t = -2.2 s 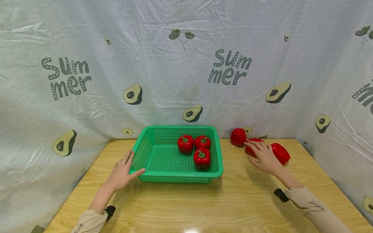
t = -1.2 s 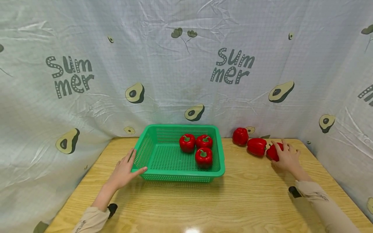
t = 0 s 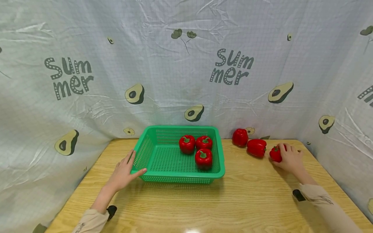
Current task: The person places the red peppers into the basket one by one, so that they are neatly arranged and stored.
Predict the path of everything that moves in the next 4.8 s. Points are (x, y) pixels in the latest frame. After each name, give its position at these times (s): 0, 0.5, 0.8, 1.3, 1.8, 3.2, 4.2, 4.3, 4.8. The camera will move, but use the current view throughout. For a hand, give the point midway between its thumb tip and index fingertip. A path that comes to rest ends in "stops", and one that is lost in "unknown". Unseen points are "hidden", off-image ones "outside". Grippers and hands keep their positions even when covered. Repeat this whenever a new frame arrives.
red bell pepper: (277, 153) (276, 155) (270, 154) (258, 153) (244, 154) (197, 149) (184, 151) (184, 151) (185, 155)
right hand: (273, 154) (272, 155) (265, 152) (252, 153) (238, 155) (193, 149) (177, 150) (176, 151) (178, 157)

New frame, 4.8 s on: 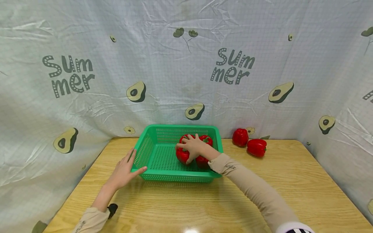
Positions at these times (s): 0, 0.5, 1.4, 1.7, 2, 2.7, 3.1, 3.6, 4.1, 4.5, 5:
right hand: (178, 156) (178, 157) (197, 150) (211, 148) (227, 144) (254, 144) (255, 146) (255, 147) (255, 150) (254, 151) (249, 154)

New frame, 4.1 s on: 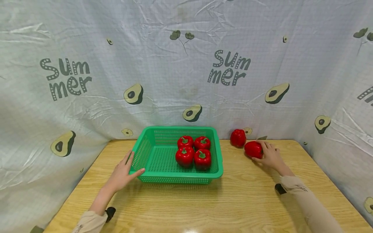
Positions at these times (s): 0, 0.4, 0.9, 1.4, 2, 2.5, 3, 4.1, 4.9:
red bell pepper: (254, 150) (254, 151) (252, 153) (245, 150) (227, 143) (206, 138) (185, 135) (169, 141) (169, 145)
right hand: (252, 150) (251, 152) (247, 154) (239, 150) (221, 143) (200, 138) (178, 136) (162, 142) (163, 148)

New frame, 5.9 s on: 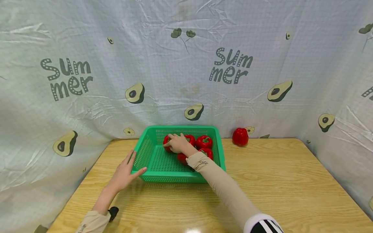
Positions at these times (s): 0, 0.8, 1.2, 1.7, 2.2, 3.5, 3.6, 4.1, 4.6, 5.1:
red bell pepper: (240, 137) (240, 137) (240, 137) (240, 137) (241, 137) (250, 144) (251, 144) (251, 145) (247, 143) (238, 144)
right hand: (163, 146) (180, 139) (203, 140) (228, 134) (237, 132) (242, 143) (243, 143) (246, 144) (241, 140) (231, 142)

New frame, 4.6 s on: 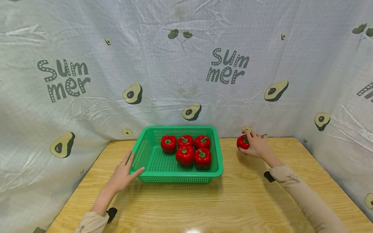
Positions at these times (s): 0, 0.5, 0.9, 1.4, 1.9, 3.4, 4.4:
red bell pepper: (244, 143) (235, 144) (227, 142) (208, 144) (188, 150) (167, 158) (168, 161)
right hand: (238, 140) (229, 142) (220, 141) (200, 144) (181, 151) (160, 157) (161, 162)

